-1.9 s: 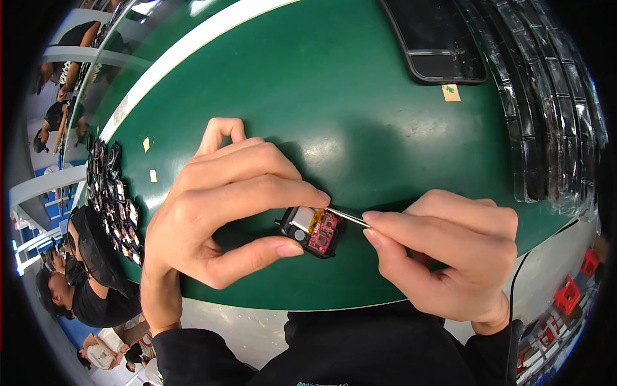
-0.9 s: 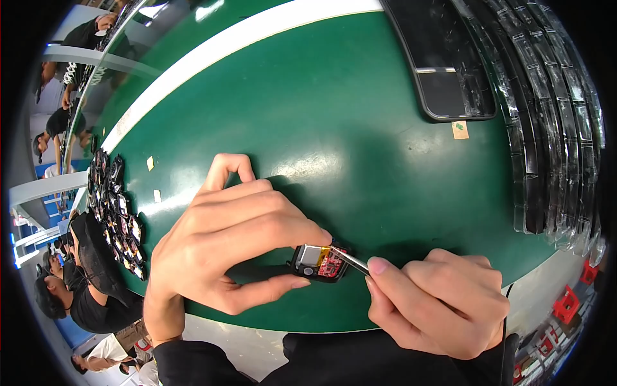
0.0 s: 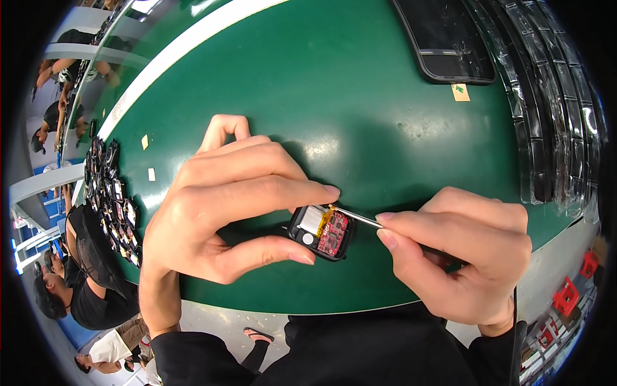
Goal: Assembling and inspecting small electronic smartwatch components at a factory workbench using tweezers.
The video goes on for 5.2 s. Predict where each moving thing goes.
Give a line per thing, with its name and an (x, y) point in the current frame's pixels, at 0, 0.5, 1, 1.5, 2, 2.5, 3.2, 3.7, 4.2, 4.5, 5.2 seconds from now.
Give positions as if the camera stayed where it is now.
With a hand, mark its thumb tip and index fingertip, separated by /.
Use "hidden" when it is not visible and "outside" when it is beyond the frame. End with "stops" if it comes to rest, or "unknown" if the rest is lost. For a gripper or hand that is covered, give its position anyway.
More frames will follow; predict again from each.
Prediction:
metal tweezers: (364, 220) (359, 220) (363, 223) (358, 219) (433, 218) (428, 199) (430, 189) (426, 200) (355, 239) (352, 235) (342, 238)
open smartwatch case with red board: (321, 232) (319, 232) (321, 234) (321, 226) (337, 226) (325, 95) stops
open smartwatch case with red board: hidden hidden hidden (96, 114) (96, 114) (96, 114) (279, 195) (268, 216) (297, 243) (295, 242) (288, 248)
left hand: (310, 284)/(309, 194) (309, 284)/(310, 198) (314, 277)/(314, 207) (310, 268)/(314, 194) (332, 243)/(346, 195) (192, 77)/(187, 37) (305, 205)/(317, 183) (280, 246)/(286, 188) (296, 275)/(301, 207) (296, 277)/(298, 205) (289, 287)/(290, 219)
right hand: (397, 229)/(386, 214) (393, 230)/(381, 218) (390, 230)/(379, 219) (385, 240)/(385, 228) (424, 219)/(430, 204) (422, 202)/(428, 186) (432, 197)/(434, 182) (423, 209)/(425, 189) (366, 241)/(359, 229) (368, 239)/(359, 229) (363, 242)/(353, 231)

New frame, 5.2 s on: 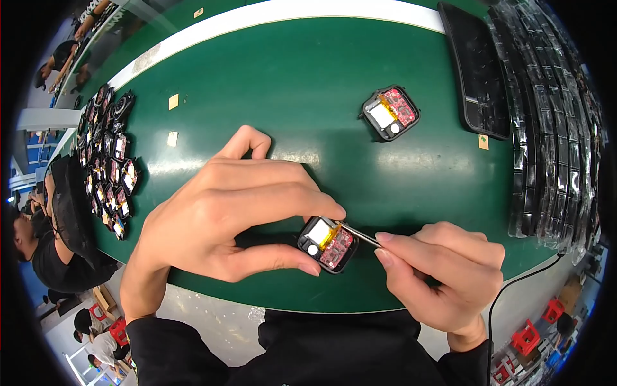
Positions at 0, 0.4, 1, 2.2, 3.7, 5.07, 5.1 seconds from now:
metal tweezers: (372, 241) (370, 242) (365, 243) (413, 239) (381, 250) (361, 248) (360, 249)
open smartwatch case with red board: (327, 243) (326, 245) (327, 248) (354, 148) stops
open smartwatch case with red board: (124, 104) (124, 104) (124, 104) (129, 104) (331, 247) (320, 254) (318, 255)
left hand: (310, 283)/(327, 217) (310, 285)/(329, 219) (313, 281)/(331, 223) (138, 106)/(130, 90) (312, 278)/(332, 217) (307, 292)/(319, 224) (306, 294)/(318, 225)
right hand: (387, 248)/(388, 235) (385, 249)/(386, 238) (382, 251)/(380, 241) (407, 237)/(412, 223) (389, 257)/(393, 248) (379, 257)/(383, 247) (379, 258)/(383, 248)

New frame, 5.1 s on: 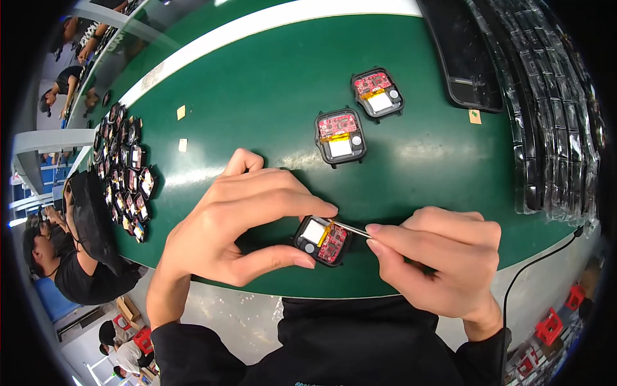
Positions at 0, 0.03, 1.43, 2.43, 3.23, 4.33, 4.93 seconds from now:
metal tweezers: (360, 232) (359, 233) (424, 290) hidden hidden hidden (600, 224)
open smartwatch case with red board: (377, 94) (377, 94) (377, 94) (377, 94) (377, 94) (377, 94) (360, 104)
open smartwatch case with red board: (322, 240) (320, 241) (278, 235) (251, 176) (313, 208) hidden hidden
clear plastic tray: hidden hidden (502, 278) (447, 273) hidden (583, 103) (577, 94)
left hand: (311, 278)/(319, 211) (311, 280)/(319, 213) (283, 265)/(273, 215) (237, 202)/(222, 168) (314, 221)/(305, 191) unknown
right hand: (380, 240)/(379, 228) (380, 241)/(379, 229) (427, 292)/(438, 284) (442, 235)/(436, 240) unknown

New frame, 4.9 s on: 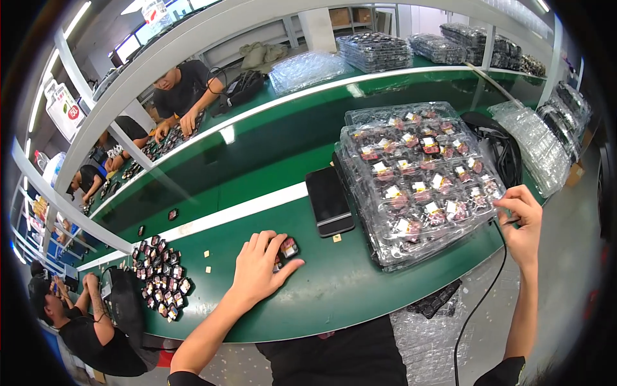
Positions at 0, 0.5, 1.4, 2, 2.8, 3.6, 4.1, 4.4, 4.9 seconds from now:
metal tweezers: (511, 221) (501, 222) (502, 218) (540, 279) hidden (320, 290) (310, 287) (304, 284) (303, 288)
open smartwatch case with red board: (288, 248) (300, 215) (434, 126) (434, 126) (434, 126) hidden hidden hidden hidden
open smartwatch case with red board: (277, 262) (324, 221) (415, 134) (411, 131) (411, 131) hidden hidden hidden hidden
open smartwatch case with red board: (173, 214) (173, 214) (173, 214) (203, 232) (266, 263) (286, 286) (287, 288) (287, 286) (285, 292)
left hand: (300, 267)/(284, 234) (317, 230)/(303, 201) (425, 121)/(419, 114) (223, 196)/(217, 181) (280, 282)/(291, 264) (289, 310)/(291, 278) (288, 311)/(288, 277) (289, 309)/(286, 277) (282, 314)/(286, 283)
right hand: (502, 216)/(496, 204) (498, 220)/(492, 208) (497, 216)/(491, 205) (530, 272)/(525, 268) (366, 340)/(365, 330) (316, 290)/(311, 282) (316, 291)/(310, 281) (314, 289)/(306, 277) (314, 291)/(307, 282)

